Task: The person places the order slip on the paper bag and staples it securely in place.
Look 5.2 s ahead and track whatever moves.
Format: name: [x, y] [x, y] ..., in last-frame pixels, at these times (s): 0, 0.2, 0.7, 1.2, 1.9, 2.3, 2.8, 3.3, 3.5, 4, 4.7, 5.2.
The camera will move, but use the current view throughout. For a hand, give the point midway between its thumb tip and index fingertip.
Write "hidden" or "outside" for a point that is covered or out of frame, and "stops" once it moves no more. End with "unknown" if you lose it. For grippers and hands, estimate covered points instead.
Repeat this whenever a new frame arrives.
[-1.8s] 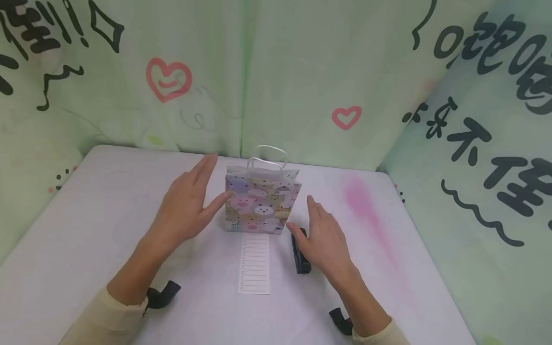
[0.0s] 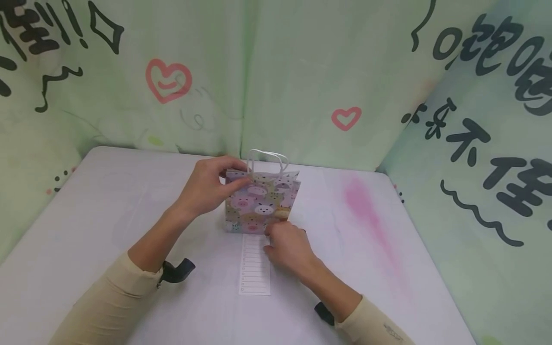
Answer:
white paper order slip: [255, 265] [255, 265] [255, 265] [255, 265] [255, 267] [255, 248] [259, 208] [259, 195] [259, 194] stops
right hand: [273, 240] [273, 240] [273, 240] [272, 241] [270, 240] [272, 225] [278, 197] [281, 180] [281, 178] [281, 176] [281, 173] [286, 172]

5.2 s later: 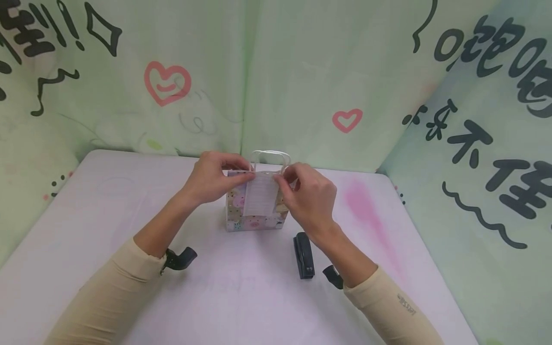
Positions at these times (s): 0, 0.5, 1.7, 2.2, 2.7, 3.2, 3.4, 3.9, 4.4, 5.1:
black stapler: [304, 256] [304, 256] [304, 256] [302, 255] [302, 255] [306, 245] [308, 237] [310, 225] [316, 217] [320, 199]
right hand: [288, 175] [288, 170] [313, 224] [312, 238] [307, 240] [311, 232] [314, 222] [320, 210] [321, 202] [326, 187]

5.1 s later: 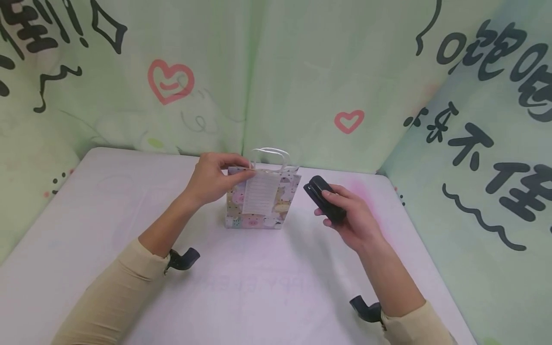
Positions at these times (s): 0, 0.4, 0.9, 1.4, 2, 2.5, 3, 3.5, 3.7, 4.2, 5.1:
black stapler: [325, 199] [325, 192] [326, 173] [310, 149] [288, 144] [283, 148] [278, 150] [277, 153] stops
right hand: [329, 188] [331, 181] [332, 163] [312, 143] [289, 148] [285, 155] [282, 159] [282, 165] [282, 167] [281, 169] [277, 161]

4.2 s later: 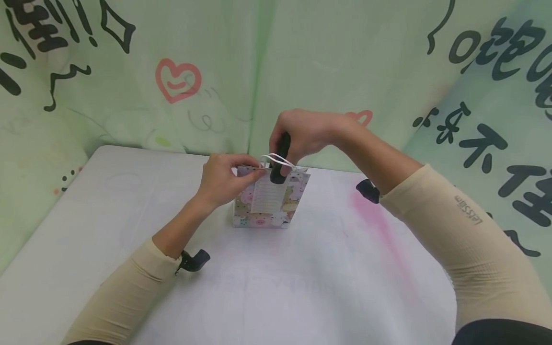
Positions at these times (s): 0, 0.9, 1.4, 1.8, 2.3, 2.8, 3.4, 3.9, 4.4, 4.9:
black stapler: [280, 157] [280, 153] [280, 155] [280, 155] [279, 155] [281, 155] [284, 151] [297, 142] [315, 144] [331, 160]
right hand: [288, 169] [283, 162] [282, 159] [282, 158] [283, 159] [283, 159] [285, 153] [302, 135] [317, 141] [335, 159]

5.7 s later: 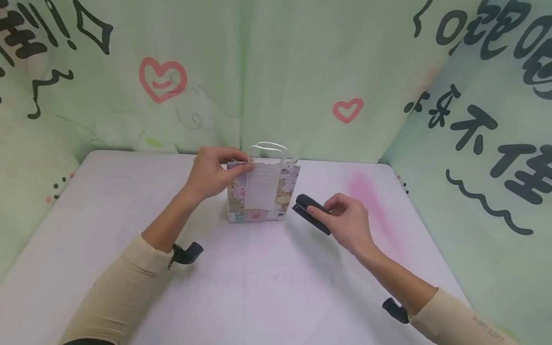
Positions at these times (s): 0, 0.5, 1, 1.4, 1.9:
black stapler: [315, 214] [308, 237] [304, 246] [301, 247] [300, 248]
right hand: [322, 210] [314, 227] [312, 236] [309, 239] [307, 240]

